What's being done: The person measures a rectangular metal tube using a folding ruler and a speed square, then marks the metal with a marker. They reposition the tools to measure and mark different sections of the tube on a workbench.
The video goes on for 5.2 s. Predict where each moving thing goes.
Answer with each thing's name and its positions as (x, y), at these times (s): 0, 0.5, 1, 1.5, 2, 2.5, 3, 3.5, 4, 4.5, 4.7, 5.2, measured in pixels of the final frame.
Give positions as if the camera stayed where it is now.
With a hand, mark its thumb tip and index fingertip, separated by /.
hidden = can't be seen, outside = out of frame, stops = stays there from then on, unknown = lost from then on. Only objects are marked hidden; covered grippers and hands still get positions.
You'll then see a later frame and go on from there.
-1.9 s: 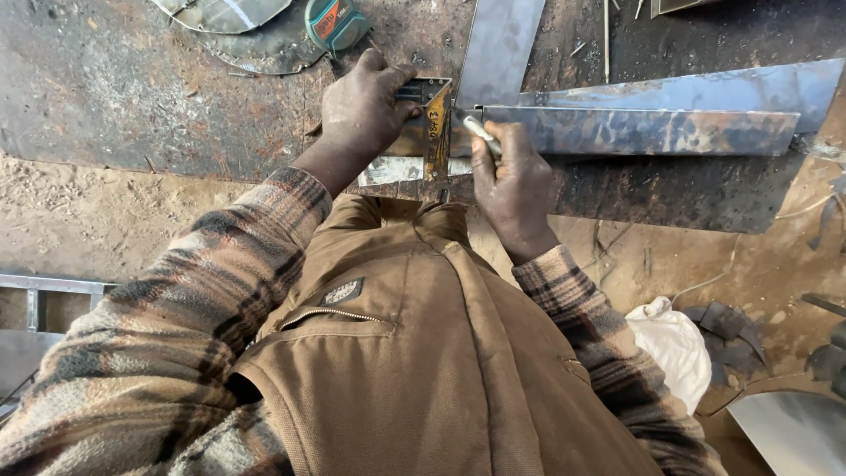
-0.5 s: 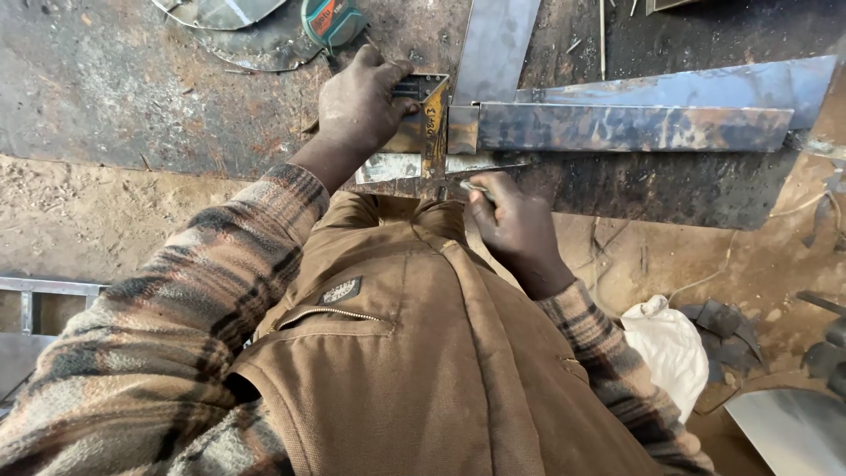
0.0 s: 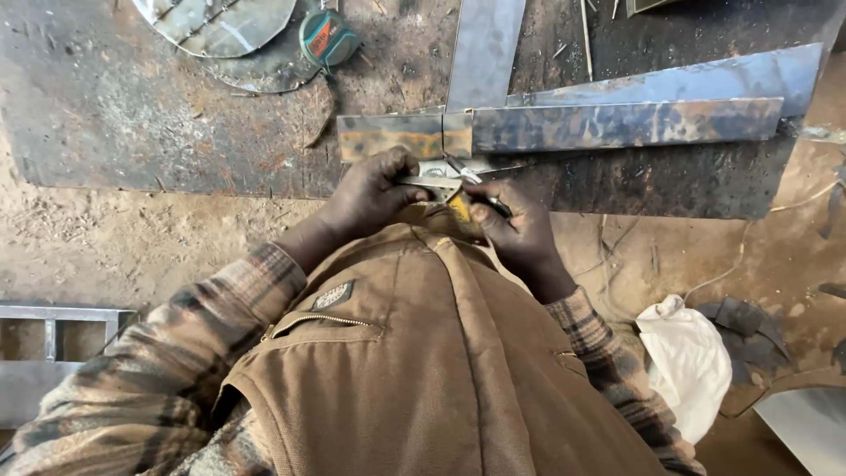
try square with yellow blade: (449, 197) (516, 199) (518, 195) (453, 153) (410, 65) (411, 65) (413, 64) (413, 64) (414, 74) stops
white marker pen: (481, 189) (541, 225) (541, 223) (480, 169) (503, 158) (533, 162) (527, 162) (493, 104) (481, 67) (466, 91) stops
short rectangular steel tube: (404, 136) (407, 138) (404, 82) (388, 84) (391, 82) (398, 77) (399, 77) (398, 79) (397, 89) stops
left hand: (428, 194)/(417, 178) (392, 173)/(389, 125) (359, 111)/(381, 86) (416, 148)/(426, 132) (370, 58)/(381, 31) (397, 60)/(377, 14) (394, 59)/(378, 16) (393, 62)/(380, 17) (397, 70)/(386, 27) stops
right hand: (474, 202)/(469, 184) (516, 215)/(525, 218) (521, 220)/(527, 212) (464, 177)/(469, 162) (489, 177)/(491, 156) (520, 184)/(523, 164) (523, 180)/(518, 163) (494, 113)/(496, 97) (479, 76)/(481, 54) (468, 101)/(469, 77) (473, 101)/(470, 77) (466, 97)/(465, 73)

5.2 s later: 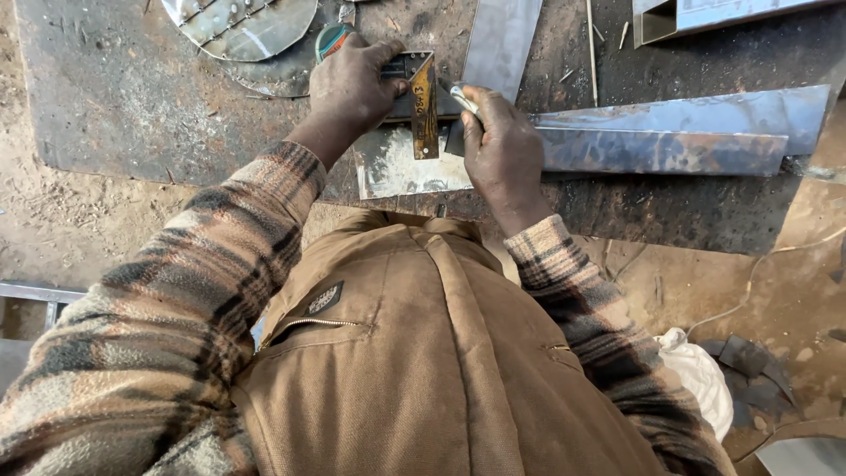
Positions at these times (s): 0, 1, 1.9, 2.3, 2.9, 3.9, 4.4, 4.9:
try square with yellow blade: (423, 91) (422, 91) (422, 99) (422, 94) (434, 174) (503, 194) (496, 191) (481, 173)
white marker pen: (467, 102) (452, 144) (490, 168) (496, 196) (486, 209) (538, 219) (530, 214) (514, 190)
short rectangular steel tube: (402, 103) (400, 104) (404, 108) (401, 107) (393, 110) (396, 126) stops
left hand: (406, 84)/(400, 42) (404, 83)/(400, 41) (409, 94)/(404, 48) (403, 88)/(400, 47) (398, 172)/(396, 164) (368, 119)/(372, 113) (377, 167)/(373, 116) (383, 127)/(387, 101)
right hand: (467, 112)/(468, 88) (465, 149)/(453, 135) (494, 179)/(494, 156) (500, 211)/(501, 186) (478, 205)/(471, 202) (506, 233)/(527, 231) (503, 229)/(522, 227) (485, 213)/(502, 205)

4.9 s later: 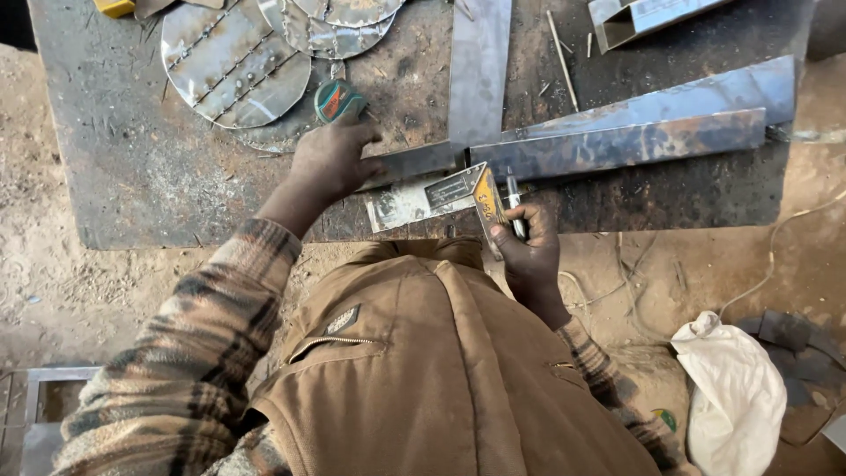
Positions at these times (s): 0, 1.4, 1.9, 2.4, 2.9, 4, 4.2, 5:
try square with yellow blade: (481, 192) (397, 140) (405, 133) (406, 133) (404, 136) stops
white marker pen: (514, 202) (466, 132) (465, 131) (465, 131) (483, 135) (449, 175) (450, 176) (443, 147)
short rectangular steel tube: (397, 165) (384, 144) (384, 138) (386, 137) (384, 141) (388, 151) stops
left hand: (385, 166)/(384, 142) (385, 152)/(374, 129) (397, 145)/(381, 113) (399, 143)/(381, 116) (395, 146)/(380, 119) (396, 153)/(382, 125) stops
right hand: (491, 228)/(505, 218) (451, 152)/(461, 142) (450, 153)/(459, 144) (450, 151)/(459, 141) (472, 153)/(476, 136) (438, 178)/(437, 167) (442, 177)/(440, 168) (439, 149)/(439, 141)

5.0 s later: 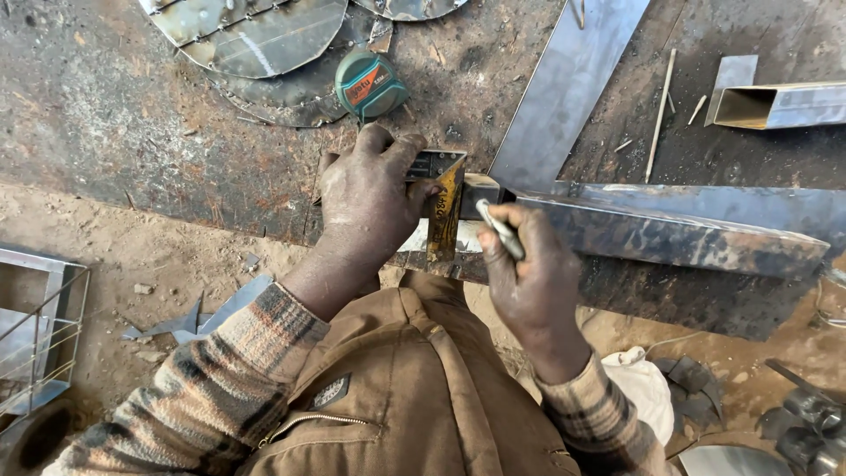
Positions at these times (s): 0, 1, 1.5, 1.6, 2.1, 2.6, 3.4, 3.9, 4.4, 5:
try square with yellow blade: (446, 192) (444, 190) (447, 187) (446, 186) (271, 98) (213, 94) stops
white marker pen: (500, 229) (521, 188) (505, 243) (498, 264) (540, 334) (465, 391) (466, 400) (441, 376) (482, 314) (502, 300)
short rectangular steel tube: (420, 194) (421, 198) (419, 200) (418, 202) (404, 219) (404, 219) (404, 219) (404, 219) (418, 185) (417, 211)
left hand: (430, 190)/(421, 147) (427, 184)/(421, 148) (430, 183)/(420, 145) (430, 184)/(419, 146) (228, 140)/(239, 142) (267, 194)/(287, 203) (429, 282)/(453, 289) (441, 351)/(454, 335) (385, 218)/(394, 163) (378, 222)/(388, 203)
right hand: (494, 231)/(496, 217) (519, 187)/(521, 175) (492, 238)/(496, 223) (495, 266)/(501, 249) (545, 341)/(546, 320) (467, 412)/(480, 380) (440, 454)/(458, 435) (438, 407)/(440, 393) (482, 337)/(487, 318) (504, 318)/(504, 303)

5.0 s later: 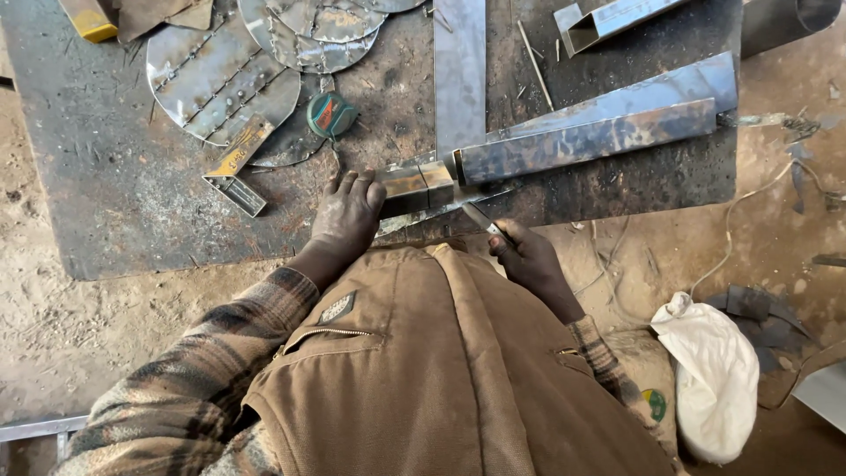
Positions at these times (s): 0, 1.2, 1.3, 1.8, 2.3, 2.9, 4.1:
white marker pen: (486, 225) (502, 236) (503, 237) (523, 246) (593, 227) (607, 88) (503, 121)
short rectangular steel tube: (399, 192) (401, 207) (400, 208) (449, 119) (476, 92) stops
teal and orange tape measure: (330, 115) (330, 115) (330, 115) (330, 115) (330, 115) (330, 115) (363, 102)
left hand: (374, 212)/(375, 192) (384, 237)/(387, 190) (381, 234)/(386, 188) (436, 152)/(428, 99) (462, 125)/(459, 72) (465, 122)/(458, 71) (389, 133)/(361, 90)
right hand: (493, 236)/(490, 229) (497, 248)/(503, 232) (498, 251)/(505, 234) (519, 257)/(524, 243) (592, 236)/(592, 226) (607, 100)/(614, 88) (500, 141)/(501, 116)

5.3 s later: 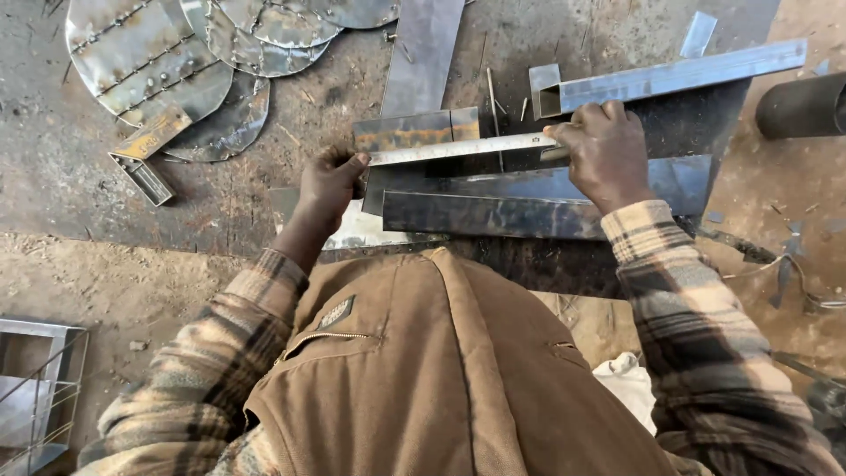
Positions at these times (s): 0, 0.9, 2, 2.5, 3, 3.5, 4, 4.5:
white marker pen: (556, 153) (551, 151) (545, 150) (543, 180) (544, 172) (544, 173) (550, 188) (512, 218)
teal and orange tape measure: (348, 176) (353, 180) (346, 161) (348, 163) (347, 161) (347, 162) (342, 150) (522, 210)
left hand: (364, 156)/(359, 161) (368, 159)/(369, 164) (361, 140)/(364, 143) (366, 143)/(365, 147) (363, 139)/(364, 146) (363, 141)/(364, 146) (355, 132)/(356, 136) (452, 173)/(442, 126)
right hand: (571, 139)/(556, 137) (564, 137)/(556, 141) (557, 135)/(551, 139) (555, 173)/(546, 177) (559, 161)/(549, 165) (559, 163)/(549, 165) (564, 174)/(558, 175) (510, 219)/(525, 205)

